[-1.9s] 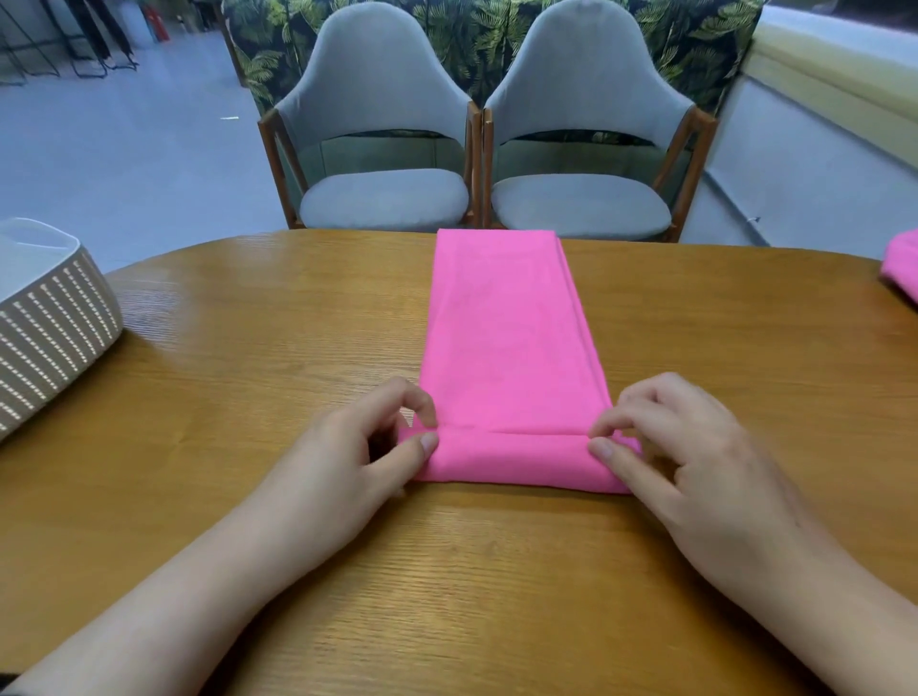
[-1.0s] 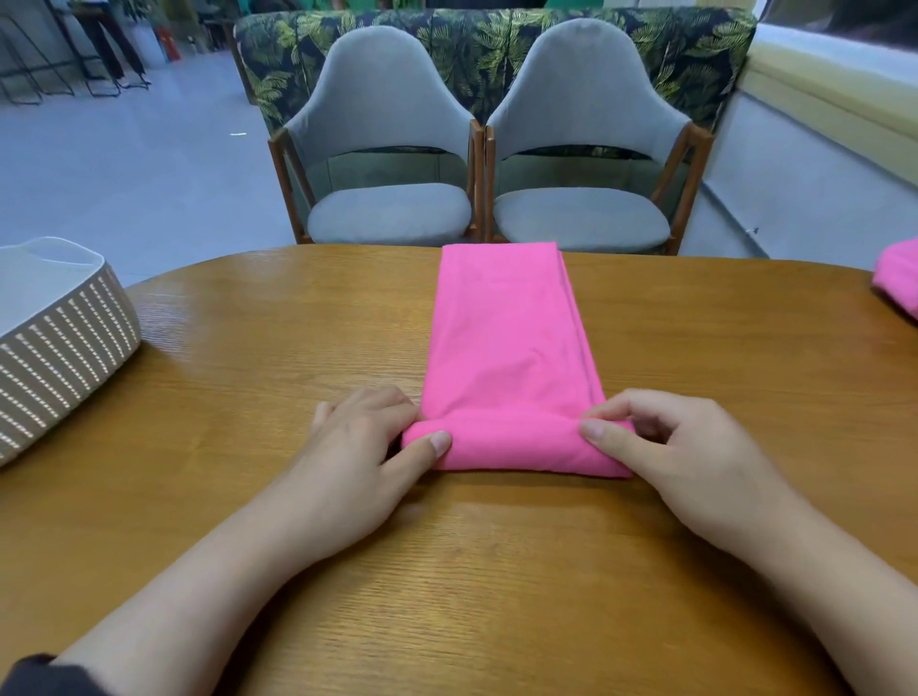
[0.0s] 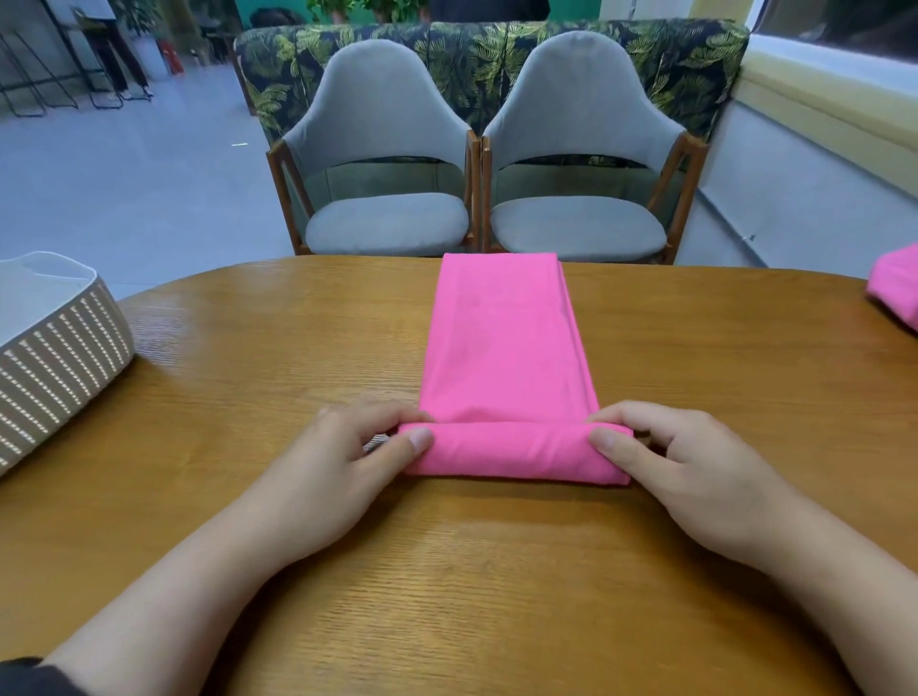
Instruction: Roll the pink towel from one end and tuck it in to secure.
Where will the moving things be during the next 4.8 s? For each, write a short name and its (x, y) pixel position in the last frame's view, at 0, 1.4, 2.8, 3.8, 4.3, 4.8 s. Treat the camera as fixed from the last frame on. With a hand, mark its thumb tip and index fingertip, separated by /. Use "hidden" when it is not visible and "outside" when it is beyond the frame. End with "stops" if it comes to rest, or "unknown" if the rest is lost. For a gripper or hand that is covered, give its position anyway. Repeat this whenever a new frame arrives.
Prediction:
left hand: (434, 430)/(444, 437) (432, 417)/(451, 407) (449, 471)/(443, 396) (450, 441)/(446, 385) (449, 402)/(425, 444) (450, 442)/(444, 392)
right hand: (592, 433)/(572, 447) (584, 414)/(555, 415) (567, 441)/(557, 395) (571, 436)/(557, 391) (591, 414)/(563, 430) (607, 415)/(566, 394)

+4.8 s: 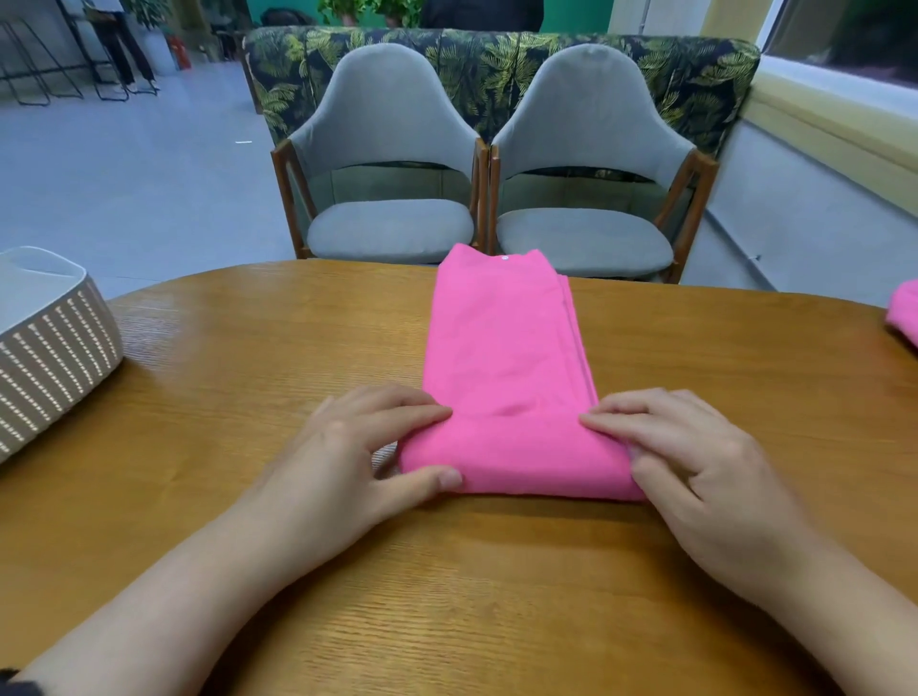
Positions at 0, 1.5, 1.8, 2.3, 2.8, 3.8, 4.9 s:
pink towel with tie loop: (509, 385) (511, 384) (525, 384) (522, 382) (518, 393) (514, 396) (521, 412)
left hand: (457, 473)/(451, 414) (470, 462)/(457, 414) (511, 444)/(510, 414) (497, 489)/(497, 399) (474, 409)/(475, 418) (464, 450)/(458, 406) (471, 475)/(470, 395)
right hand: (626, 448)/(580, 422) (563, 487)/(543, 419) (579, 466)/(548, 419) (552, 493)/(536, 406) (576, 412)/(577, 413) (566, 492)/(557, 405) (583, 485)/(550, 400)

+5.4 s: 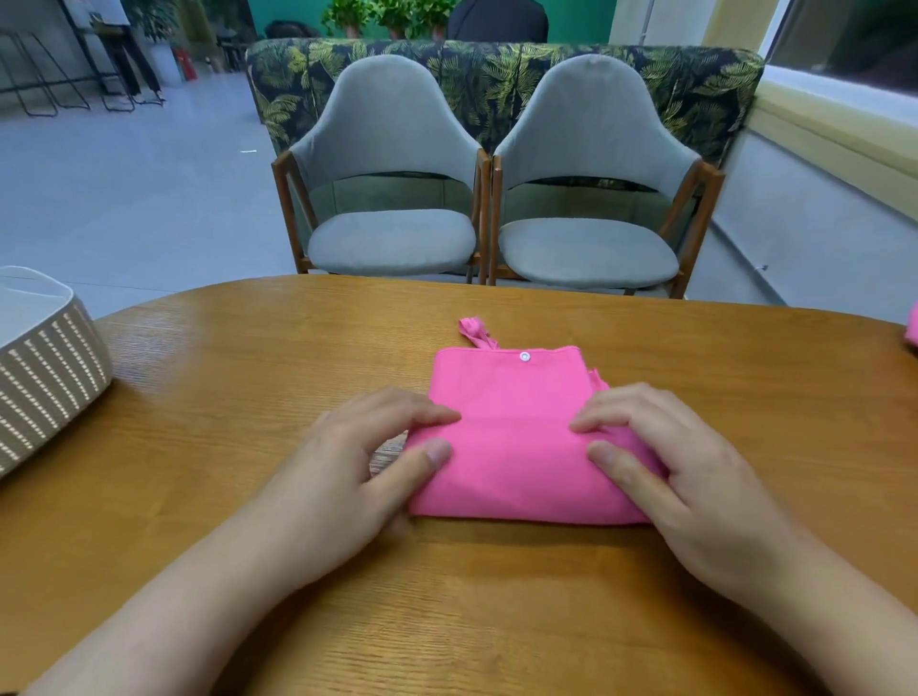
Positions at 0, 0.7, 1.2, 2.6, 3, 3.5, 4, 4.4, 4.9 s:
pink towel with tie loop: (522, 445) (524, 470) (528, 459) (484, 447) (612, 432) (708, 428) (701, 422) (701, 424) (694, 427)
left hand: (450, 451)/(462, 424) (456, 454)/(468, 426) (483, 530)/(471, 409) (490, 519)/(473, 403) (597, 395)/(544, 337) (668, 503)/(633, 407) (550, 418)/(575, 418) (528, 415)/(565, 424) (587, 425)/(600, 443)
right hand: (589, 447)/(570, 427) (579, 470)/(558, 437) (569, 537)/(553, 424) (490, 525)/(490, 399) (572, 474)/(614, 360) (650, 436)/(711, 363) (659, 433)/(731, 353) (662, 433)/(731, 353) (650, 432)/(734, 348)

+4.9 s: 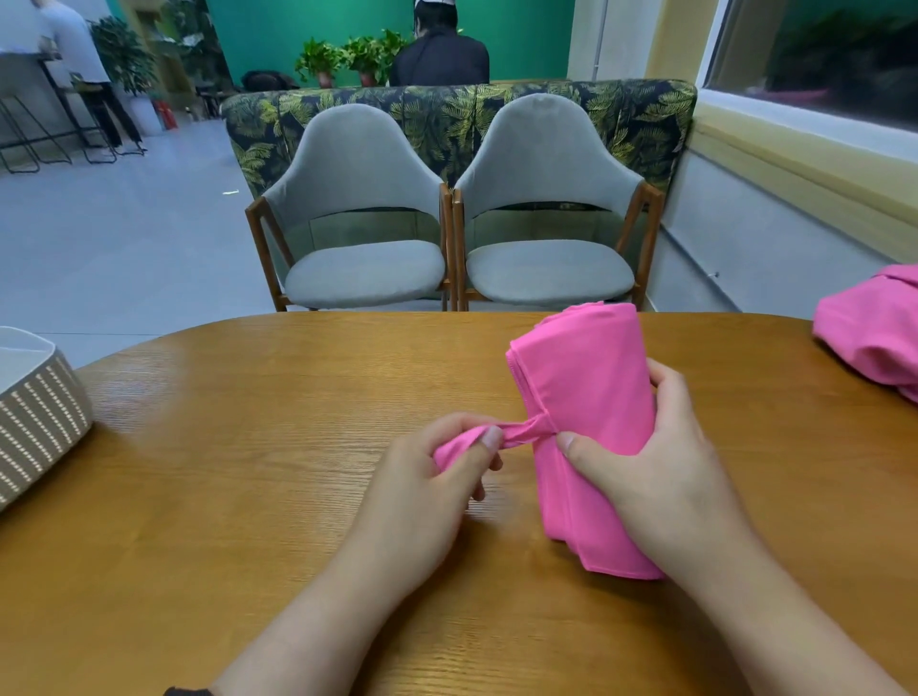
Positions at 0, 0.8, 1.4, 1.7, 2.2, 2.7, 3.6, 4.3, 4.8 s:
pink towel with tie loop: (591, 423) (618, 395) (596, 406) (598, 407) (596, 412) (597, 410) (536, 438) (500, 530) (511, 501)
left hand: (502, 428)/(513, 442) (473, 444)/(477, 432) (448, 416)/(453, 390) (469, 416)/(489, 412) (465, 428)/(466, 452) (466, 420)/(467, 432) (419, 387)/(423, 347) (503, 508)/(511, 462) (503, 475)/(517, 442)
right hand: (559, 430)/(626, 354) (580, 416)/(666, 331) (561, 429)/(644, 336) (569, 423)/(647, 337) (572, 422)/(642, 343) (567, 420)/(647, 339) (495, 466)/(575, 350) (488, 607)/(464, 457) (464, 557)/(480, 491)

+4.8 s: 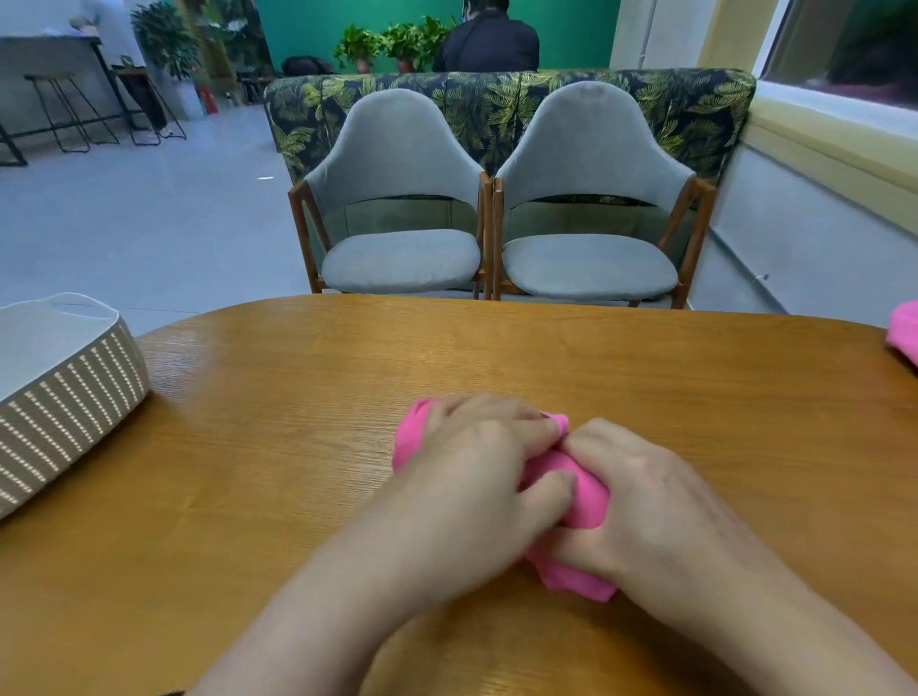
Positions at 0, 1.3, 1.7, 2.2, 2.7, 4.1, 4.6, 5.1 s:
pink towel with tie loop: (574, 495) (513, 412) (258, 404) outside outside (8, 381) stops
left hand: (569, 468)/(578, 436) (460, 381)/(486, 429) (86, 397)/(109, 375) outside outside (315, 326)/(344, 317) outside outside
right hand: (528, 549)/(537, 483) (502, 422)/(511, 392) (232, 392)/(261, 373) outside outside (304, 364)/(271, 377) outside outside

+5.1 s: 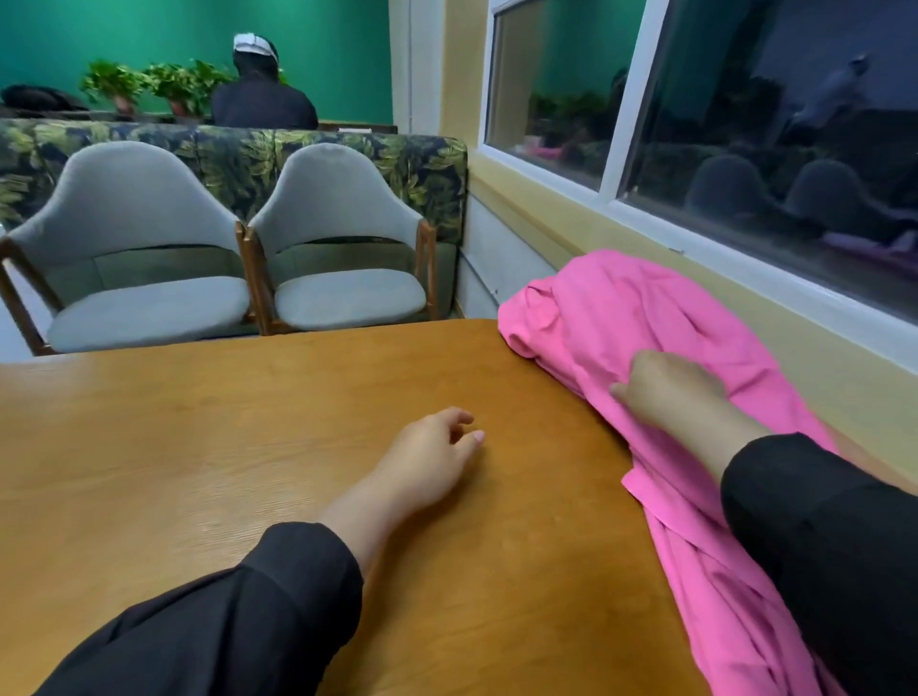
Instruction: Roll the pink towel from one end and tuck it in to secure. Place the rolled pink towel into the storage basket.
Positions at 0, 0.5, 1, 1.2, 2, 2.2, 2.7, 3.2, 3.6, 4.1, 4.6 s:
pink towel with tie loop: (696, 445) (455, 390) (266, 542) (214, 553) (222, 504) (197, 491) (160, 474) (171, 462) (135, 436) (166, 400) (164, 398)
left hand: (480, 432)/(473, 419) (401, 317)/(437, 328) (72, 406)/(62, 398) (147, 498)/(132, 491) (127, 420)/(136, 407) (191, 476)/(181, 468) (42, 456)/(39, 471) (183, 436)/(184, 426) (118, 405)/(123, 413) (164, 422)/(162, 425) (203, 448)/(197, 444)
right hand: (616, 381)/(641, 382) (379, 237)/(399, 277) (290, 463)/(281, 412) (284, 458)/(276, 421) (218, 456)/(213, 415) (235, 423)/(241, 387) (201, 434)/(258, 417) (218, 377)/(232, 352) (217, 409)/(259, 406) (289, 299)/(291, 315) (268, 373)/(282, 357)

